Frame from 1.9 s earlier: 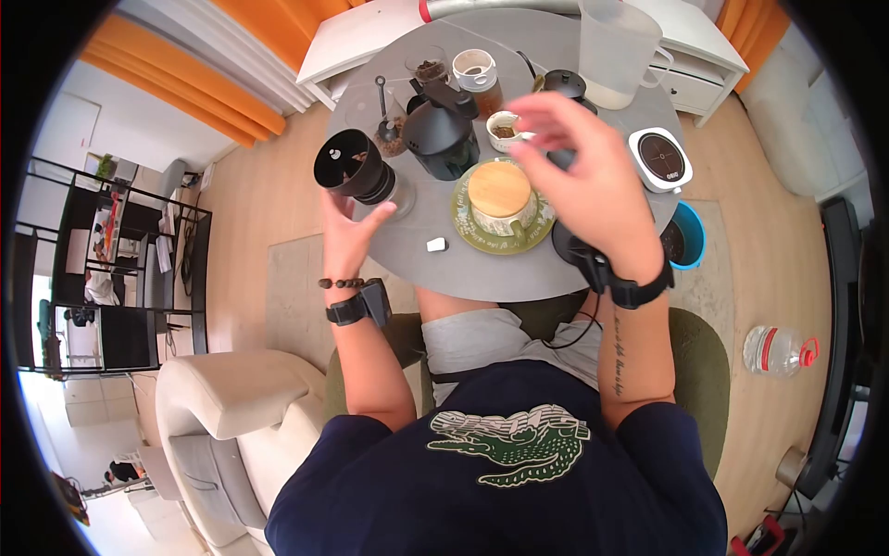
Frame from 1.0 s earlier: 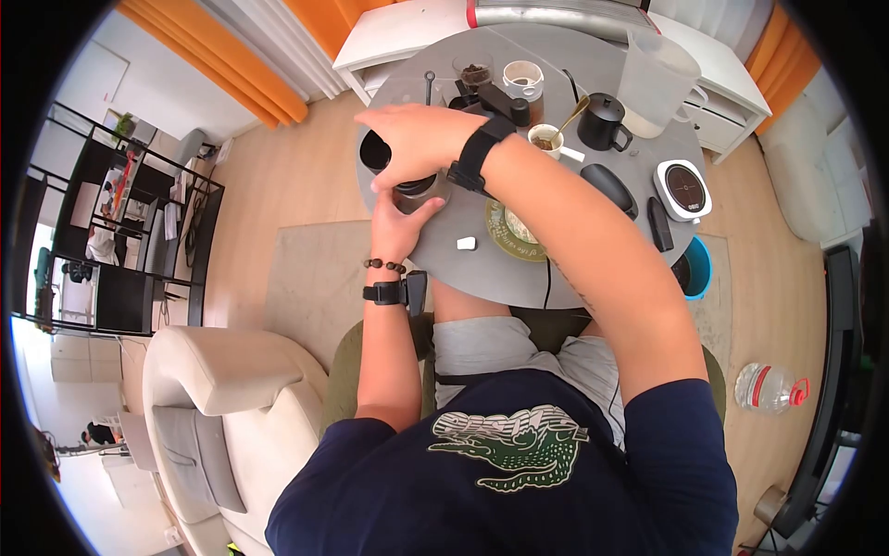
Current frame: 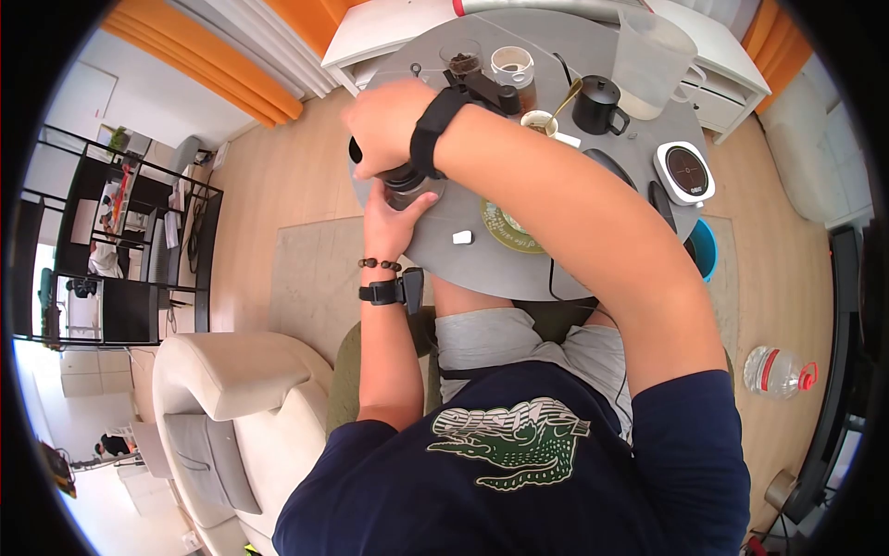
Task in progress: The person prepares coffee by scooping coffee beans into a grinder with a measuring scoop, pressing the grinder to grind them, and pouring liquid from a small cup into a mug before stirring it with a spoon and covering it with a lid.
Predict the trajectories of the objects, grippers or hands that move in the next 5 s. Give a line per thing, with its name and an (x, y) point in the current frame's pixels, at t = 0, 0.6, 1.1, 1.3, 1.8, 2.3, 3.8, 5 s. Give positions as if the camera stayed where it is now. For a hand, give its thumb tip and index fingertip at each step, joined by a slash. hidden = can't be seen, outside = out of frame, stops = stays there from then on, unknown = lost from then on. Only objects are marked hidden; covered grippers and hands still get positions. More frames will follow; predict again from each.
black manual coffee grinder with glass jar: (396, 170) (399, 168) (400, 171) (398, 173) (399, 175) (399, 171) (397, 170) (396, 147)
left hand: (433, 195)/(402, 175) (431, 195)/(404, 178) (430, 195)/(402, 178) (432, 194)/(404, 178) (433, 194)/(404, 176) (433, 195)/(402, 177) (433, 193)/(402, 177) (420, 180)/(406, 155)
right hand: (357, 181)/(364, 130) (366, 175)/(366, 127) (347, 176)/(370, 136) (359, 188)/(373, 148) (353, 180)/(383, 150) (387, 180)/(375, 134) (389, 175)/(357, 153) (364, 126)/(363, 119)

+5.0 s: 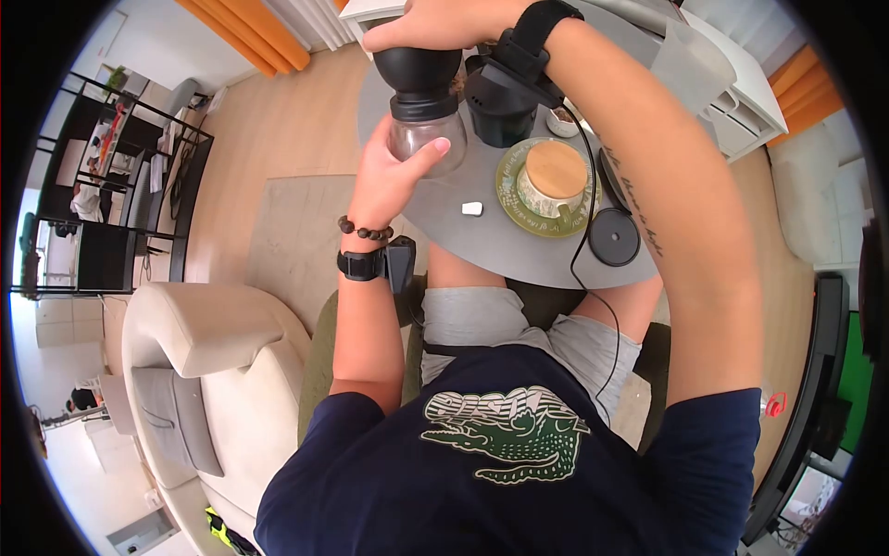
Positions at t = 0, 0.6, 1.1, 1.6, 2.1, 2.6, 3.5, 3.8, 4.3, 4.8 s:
black manual coffee grinder with glass jar: (424, 101) (426, 92) (400, 116) (421, 113) (426, 109) (427, 110) stops
left hand: (444, 141)/(430, 113) (452, 140)/(413, 124) (360, 172)/(441, 111) (446, 186)/(430, 125) (455, 150)/(410, 115) (465, 149)/(423, 113) (623, 279)/(627, 247) (623, 278)/(623, 248) (621, 267)/(611, 246) (625, 266)/(614, 245)
right hand: (399, 71)/(397, 64) (454, 59)/(446, 58) (491, 31)/(476, 37) (408, 98)/(407, 33) (645, 119)/(652, 87) (678, 156)/(682, 135) (697, 177)/(699, 154) (707, 184)/(706, 164) (692, 182)/(690, 159) (685, 181)/(682, 158)

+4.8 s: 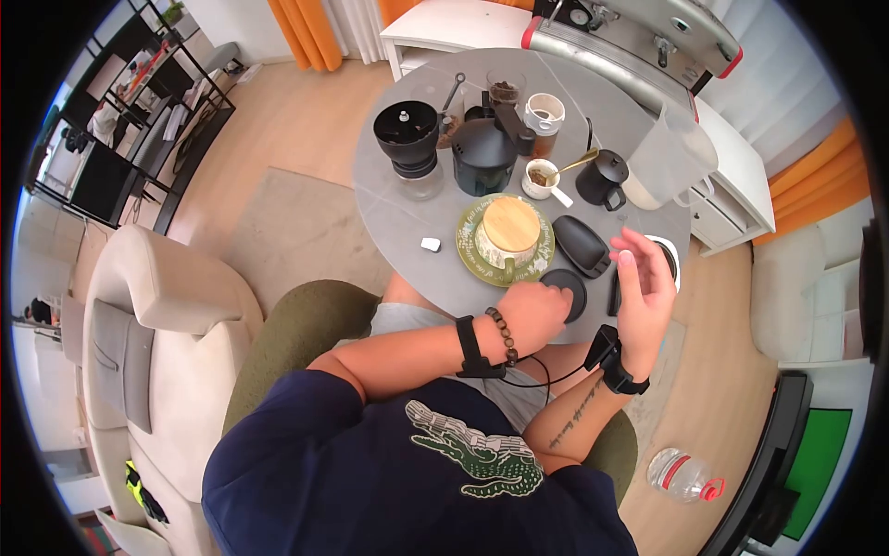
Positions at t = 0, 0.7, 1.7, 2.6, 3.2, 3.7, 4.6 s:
round black grinder lid: (563, 293) (408, 105) (410, 125) (408, 130) (403, 127) (393, 127) (393, 127)
small white grinder knob: (431, 245) (431, 245) (431, 245) (431, 245) (431, 245) (431, 245) (437, 222)
left hand: (558, 323)/(552, 303) (418, 134)/(402, 103) (429, 127)/(407, 99) (430, 143)/(409, 102) (407, 135)/(393, 106) (376, 157)/(352, 141) (437, 237)/(447, 220)
right hand: (621, 252)/(624, 231) (614, 243)/(619, 219) (506, 211)/(515, 181) (493, 207)/(501, 174) (483, 201)/(491, 172) (495, 189)/(505, 166) (504, 198)/(512, 175)

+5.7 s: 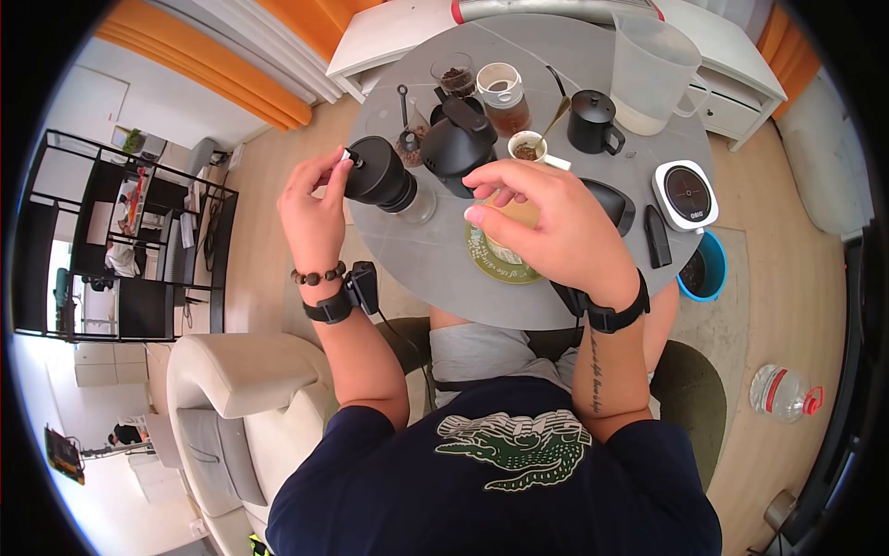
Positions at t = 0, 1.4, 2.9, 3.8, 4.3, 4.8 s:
left hand: (346, 162)/(341, 150) (350, 169)/(325, 161) (390, 187)/(341, 157) (391, 185)/(340, 155) (389, 188)/(348, 159) (392, 184)/(338, 158)
right hand: (472, 217)/(479, 186) (332, 177)/(346, 155) (341, 164)/(359, 151) (364, 149)/(364, 148) (344, 167)/(354, 160) (348, 167)/(329, 153)

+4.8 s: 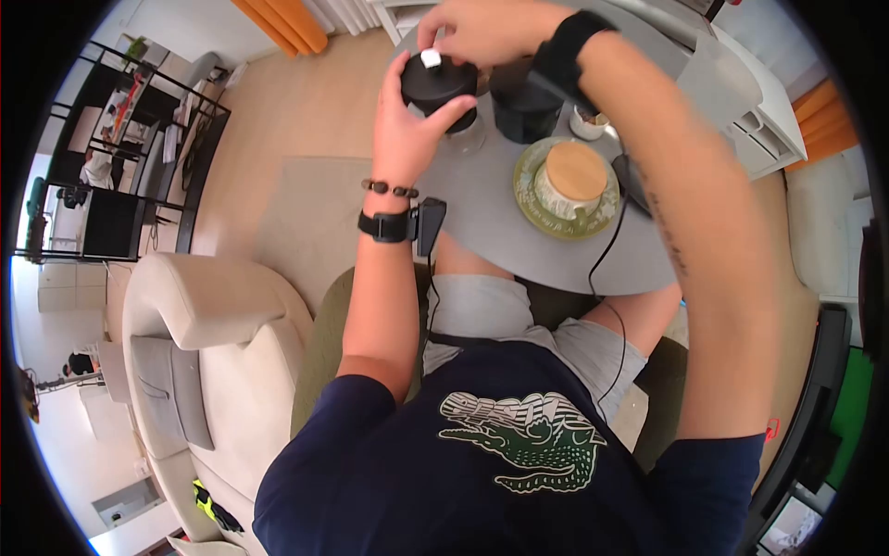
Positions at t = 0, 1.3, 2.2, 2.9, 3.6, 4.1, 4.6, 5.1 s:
gold spoon: hidden hidden (632, 95) (615, 100) stops
left hand: (467, 103)/(409, 60) (464, 112)/(412, 68) (472, 170)/(472, 153) (575, 133)/(577, 112) (580, 131)/(575, 111) (572, 138)/(573, 114) unknown
right hand: (443, 64)/(418, 45) (451, 77)/(460, 62) (640, 88)/(649, 88) (617, 96)/(621, 102) (619, 92)/(618, 91) (619, 90)/(618, 91) (623, 83)/(623, 90) (619, 90)/(621, 96)

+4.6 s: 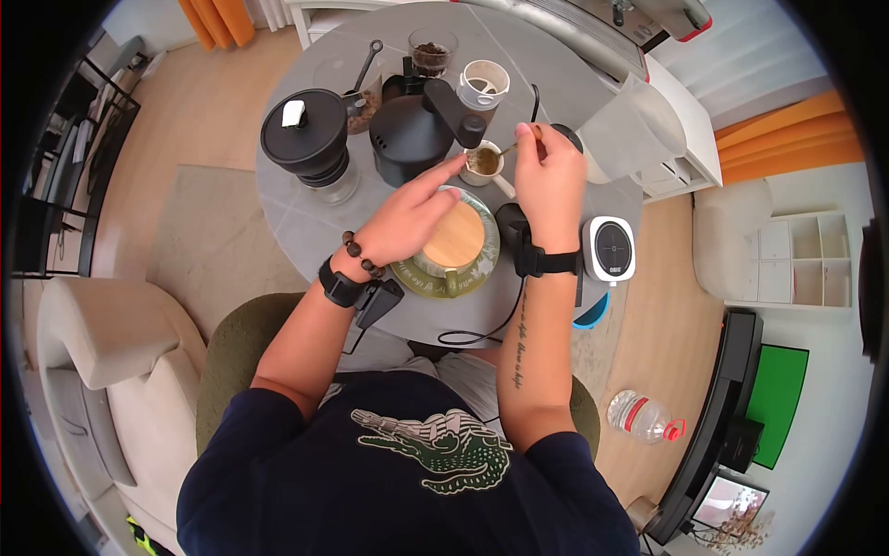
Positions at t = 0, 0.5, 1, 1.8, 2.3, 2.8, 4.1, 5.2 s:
right hand: (523, 128)/(523, 135) (517, 135)/(519, 140) (520, 138)/(519, 141) (511, 134)/(509, 132) (511, 135)/(510, 133) (519, 137)/(517, 136) (519, 147)/(515, 149) (542, 143)/(540, 140)

